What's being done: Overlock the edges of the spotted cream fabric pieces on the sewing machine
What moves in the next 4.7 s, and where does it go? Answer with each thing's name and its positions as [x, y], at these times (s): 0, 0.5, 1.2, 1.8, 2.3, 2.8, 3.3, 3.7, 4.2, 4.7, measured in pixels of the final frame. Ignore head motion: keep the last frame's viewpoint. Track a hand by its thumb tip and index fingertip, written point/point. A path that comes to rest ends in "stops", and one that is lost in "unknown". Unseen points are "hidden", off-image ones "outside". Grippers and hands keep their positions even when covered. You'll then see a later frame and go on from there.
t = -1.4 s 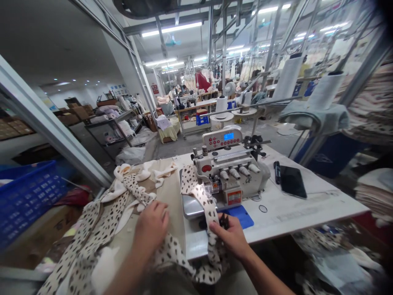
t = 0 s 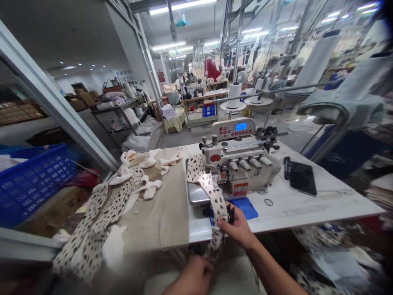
spotted cream fabric piece: [217, 205] [217, 207] [214, 203] [215, 203] [216, 210] [215, 209] [211, 212] [206, 214] [212, 206] [211, 201]
left hand: [216, 270]/[217, 270] [208, 254]/[210, 250] [211, 214]/[217, 205] [213, 203]/[216, 201] [214, 204]/[218, 196] [206, 206]/[211, 199] [210, 227]/[210, 219] [196, 216]/[191, 208] [210, 206]/[217, 199] [207, 194]/[210, 187]
right hand: [218, 221]/[217, 214] [218, 222]/[217, 215] [216, 219]/[215, 215] [216, 208]/[210, 208] [218, 208]/[212, 207] [217, 209]/[211, 207] [218, 213]/[213, 216] [217, 212]/[214, 214] [214, 208]/[212, 210] [213, 207]/[211, 209]

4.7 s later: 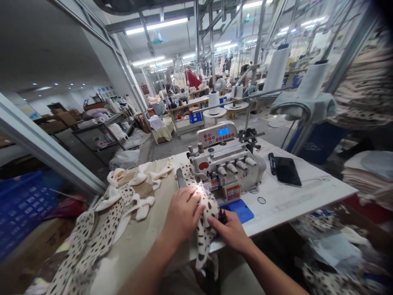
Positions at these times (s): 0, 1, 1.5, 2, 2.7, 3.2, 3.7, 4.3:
spotted cream fabric piece: [206, 211] [198, 194] [197, 193] [197, 190] [200, 191] [205, 200] [208, 215] [206, 217]
left hand: [201, 206]/[204, 198] [205, 209]/[208, 207] [207, 212]/[210, 210] [206, 208]/[208, 204] [206, 208]/[208, 203] [204, 207]/[205, 197] [211, 231]/[205, 225] [199, 222]/[194, 221]

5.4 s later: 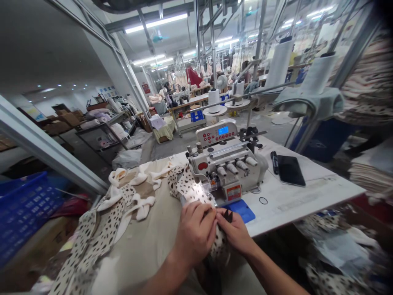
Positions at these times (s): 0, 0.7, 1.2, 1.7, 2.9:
spotted cream fabric piece: [195, 193] [197, 193] [196, 192] [196, 192] [177, 181]
black thread snips: [228, 216] [228, 215] [228, 216] [227, 215] [213, 223]
left hand: [213, 221]/[218, 212] [215, 223]/[219, 213] [215, 223]/[219, 213] [213, 222]/[217, 212] [187, 204]/[183, 203]
right hand: [216, 214]/[208, 216] [216, 213]/[210, 216] [216, 214]/[211, 218] [215, 213]/[214, 222] [208, 223]/[201, 209]

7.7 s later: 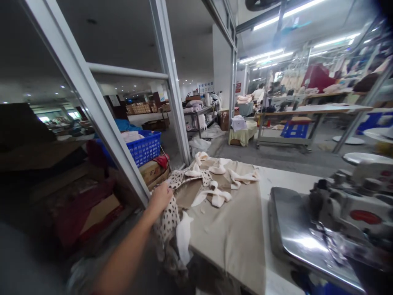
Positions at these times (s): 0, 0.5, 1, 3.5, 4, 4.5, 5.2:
spotted cream fabric piece: [169, 209] [166, 204] [202, 194] hidden hidden hidden hidden
long white fabric strip: [184, 238] [184, 238] [184, 238] [184, 238] [184, 238] [185, 235] [217, 220]
left hand: [171, 191]/[170, 192] [170, 190]/[170, 189] [215, 170]/[217, 168] outside [162, 221]/[163, 216] [175, 215]/[165, 195] [169, 213]/[164, 194]

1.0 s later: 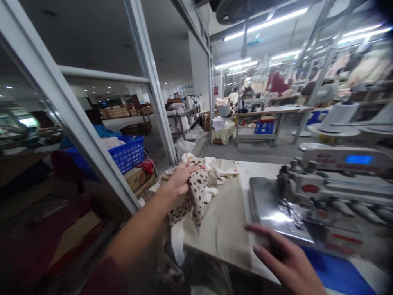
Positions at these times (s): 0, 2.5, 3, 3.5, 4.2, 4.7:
long white fabric strip: [177, 242] [177, 242] [177, 242] [179, 236] [207, 215] [219, 216]
left hand: [202, 169]/[203, 167] outside [154, 227]/[154, 222] [167, 219]/[154, 201] [160, 218]/[153, 200] [157, 214]/[150, 199]

